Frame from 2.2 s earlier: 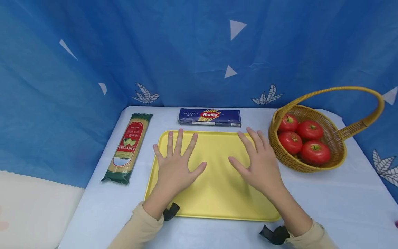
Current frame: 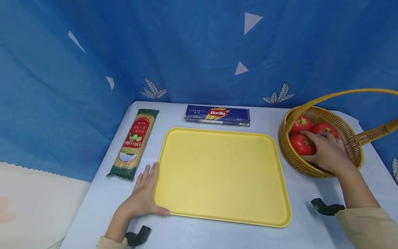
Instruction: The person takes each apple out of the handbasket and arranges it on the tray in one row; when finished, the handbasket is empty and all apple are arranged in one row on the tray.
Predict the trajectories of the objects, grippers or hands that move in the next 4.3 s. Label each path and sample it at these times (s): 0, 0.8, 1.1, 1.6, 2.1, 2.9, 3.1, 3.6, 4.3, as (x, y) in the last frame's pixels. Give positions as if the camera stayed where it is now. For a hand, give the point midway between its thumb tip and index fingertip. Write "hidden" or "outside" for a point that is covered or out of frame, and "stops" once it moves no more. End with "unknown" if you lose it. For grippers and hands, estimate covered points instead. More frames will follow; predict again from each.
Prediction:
red apple: (302, 144) (311, 139) (290, 142) (237, 138) (206, 137) (181, 141) (179, 141) stops
right hand: (302, 146) (313, 142) (290, 144) (235, 140) (202, 138) (178, 142) (176, 142) (173, 144) (178, 142)

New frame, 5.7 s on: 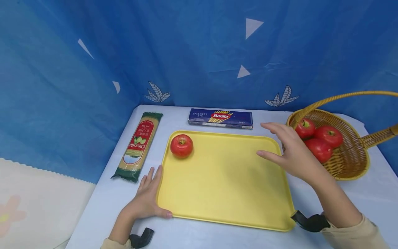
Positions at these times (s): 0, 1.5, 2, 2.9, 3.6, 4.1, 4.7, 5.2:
red apple: (318, 150) (318, 150) (318, 150) (310, 151) (323, 147) (312, 144) (273, 142) (247, 137)
right hand: (260, 140) (319, 144) (314, 151) (313, 156) (324, 149) (315, 144) (277, 140) (247, 136)

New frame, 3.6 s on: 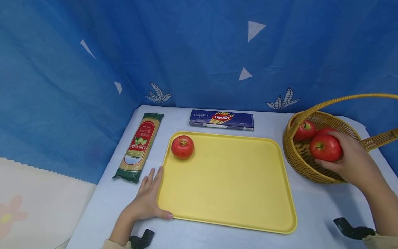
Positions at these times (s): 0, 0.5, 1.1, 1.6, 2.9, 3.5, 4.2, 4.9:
red apple: (326, 148) (316, 145) (278, 142) (251, 138) (207, 146) stops
right hand: (326, 150) (317, 145) (278, 141) (248, 137) (206, 146) (204, 147) (206, 149) (221, 144)

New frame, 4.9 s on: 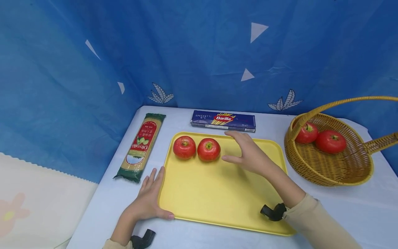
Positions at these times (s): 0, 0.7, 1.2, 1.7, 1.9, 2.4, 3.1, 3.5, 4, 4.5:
red apple: (307, 133) (307, 133) (307, 133) (307, 133) (306, 131) (304, 130) (310, 134) (323, 141) (326, 147) (302, 145)
right hand: (223, 145) (293, 148) (319, 135) (312, 129) (307, 128) (304, 129) (312, 134) (327, 140) (328, 145) (301, 144)

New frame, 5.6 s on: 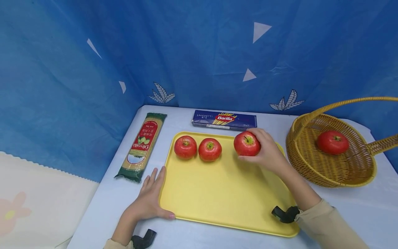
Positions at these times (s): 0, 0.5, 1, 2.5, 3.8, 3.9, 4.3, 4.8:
red apple: (247, 145) (237, 149) (235, 151) (238, 152) stops
red apple: (333, 142) (333, 142) (333, 142) (333, 142) (342, 149) (343, 149) (330, 148) (303, 144)
right hand: (243, 144) (234, 149) (232, 152) (339, 137) (341, 147) (342, 147) (328, 148) (300, 144)

